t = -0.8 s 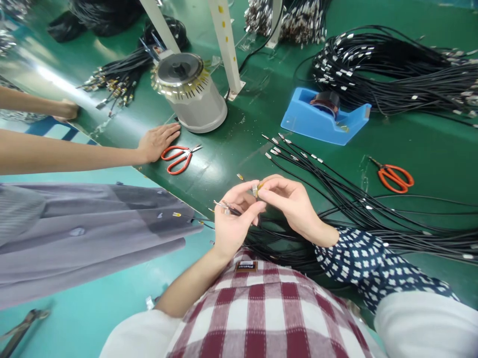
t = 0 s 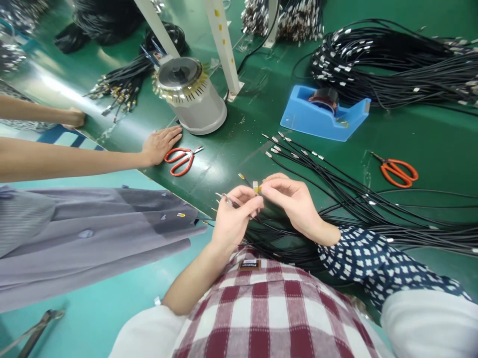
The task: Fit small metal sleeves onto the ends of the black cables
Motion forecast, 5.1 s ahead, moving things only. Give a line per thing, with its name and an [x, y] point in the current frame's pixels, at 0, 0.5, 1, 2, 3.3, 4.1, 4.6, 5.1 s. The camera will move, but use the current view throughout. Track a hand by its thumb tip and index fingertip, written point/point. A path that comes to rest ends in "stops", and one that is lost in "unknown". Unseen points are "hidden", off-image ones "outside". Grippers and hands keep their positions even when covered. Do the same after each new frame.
small piece of yellow tape: [258, 190] [256, 191] [258, 189] [270, 176] [264, 190] [269, 182] [270, 193] [266, 197]
left hand: [265, 198]/[256, 199] [264, 196]/[259, 198] [267, 199]/[264, 203] [254, 192]/[257, 187] [266, 198]/[266, 201] [263, 196]/[258, 203] [265, 195]/[263, 194] [266, 196]/[263, 200]
right hand: [262, 190]/[262, 193] [258, 190]/[259, 192] [260, 195]/[264, 197] [270, 173]/[269, 175] [265, 190]/[264, 193] [278, 177]/[277, 185] [276, 192]/[277, 187] [269, 203]/[269, 198]

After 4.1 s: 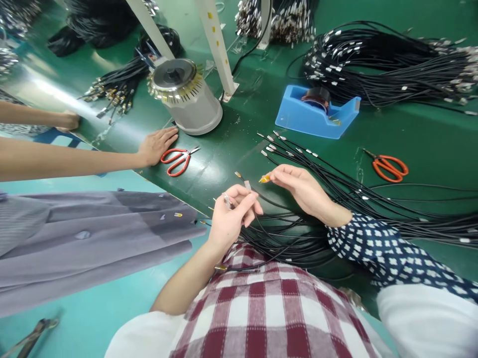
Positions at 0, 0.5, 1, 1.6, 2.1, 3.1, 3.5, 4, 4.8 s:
small piece of yellow tape: [264, 179] [265, 189] [261, 194] [257, 194] [257, 194] [257, 188] [256, 189] [256, 191] [251, 188]
left hand: [258, 193]/[254, 200] [259, 191]/[258, 191] [261, 192]/[258, 196] [261, 197]/[261, 180] [265, 199]/[263, 182] [262, 195]/[256, 197] [262, 195]/[256, 196] [262, 195]/[256, 197] [258, 193]/[250, 197]
right hand: [272, 174]/[272, 181] [271, 188]/[272, 184] [264, 199]/[264, 195] [258, 193]/[262, 196] [258, 193]/[262, 195] [259, 186]/[259, 191] [257, 187]/[257, 186] [257, 190]/[263, 189] [259, 190]/[272, 190]

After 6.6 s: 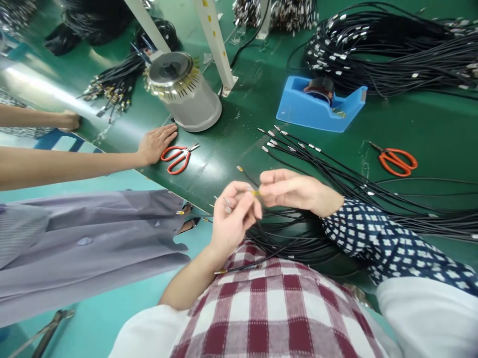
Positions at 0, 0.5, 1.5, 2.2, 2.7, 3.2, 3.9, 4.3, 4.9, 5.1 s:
small piece of yellow tape: [255, 193] [253, 193] [254, 193] [259, 198] [257, 197] [245, 189] [251, 193] stops
right hand: [272, 190]/[273, 181] [258, 205]/[257, 196] [266, 185]/[267, 189] [261, 200]/[267, 206] [260, 206]/[273, 189] [287, 190]/[293, 184] [257, 195]/[263, 185] [259, 193]/[265, 184] [259, 197]/[265, 203] [261, 189]/[265, 199]

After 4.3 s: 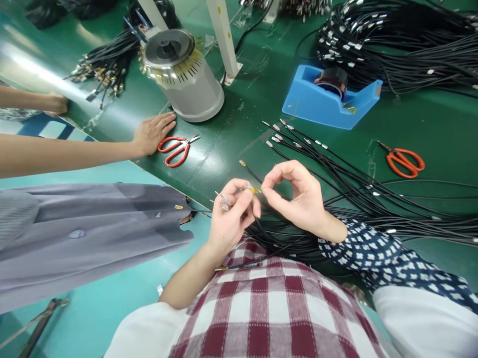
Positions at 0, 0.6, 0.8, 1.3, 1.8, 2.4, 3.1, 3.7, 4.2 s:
small piece of yellow tape: [256, 191] [258, 193] [259, 191] [262, 203] [277, 200] [268, 192] [267, 188] [277, 178] [270, 192]
left hand: [254, 187]/[252, 191] [255, 190]/[252, 193] [255, 191]/[253, 194] [256, 205]/[256, 202] [259, 189]/[257, 184] [264, 190]/[265, 189] [264, 193]/[268, 190] [264, 198]/[265, 187] [268, 193]/[266, 193]
right hand: [265, 191]/[272, 181] [264, 194]/[272, 202] [266, 187]/[272, 198] [274, 201]/[268, 193] [273, 199]/[278, 203] [273, 195]/[268, 198] [269, 192]/[267, 190] [280, 180]/[278, 182] [272, 192]/[270, 198]

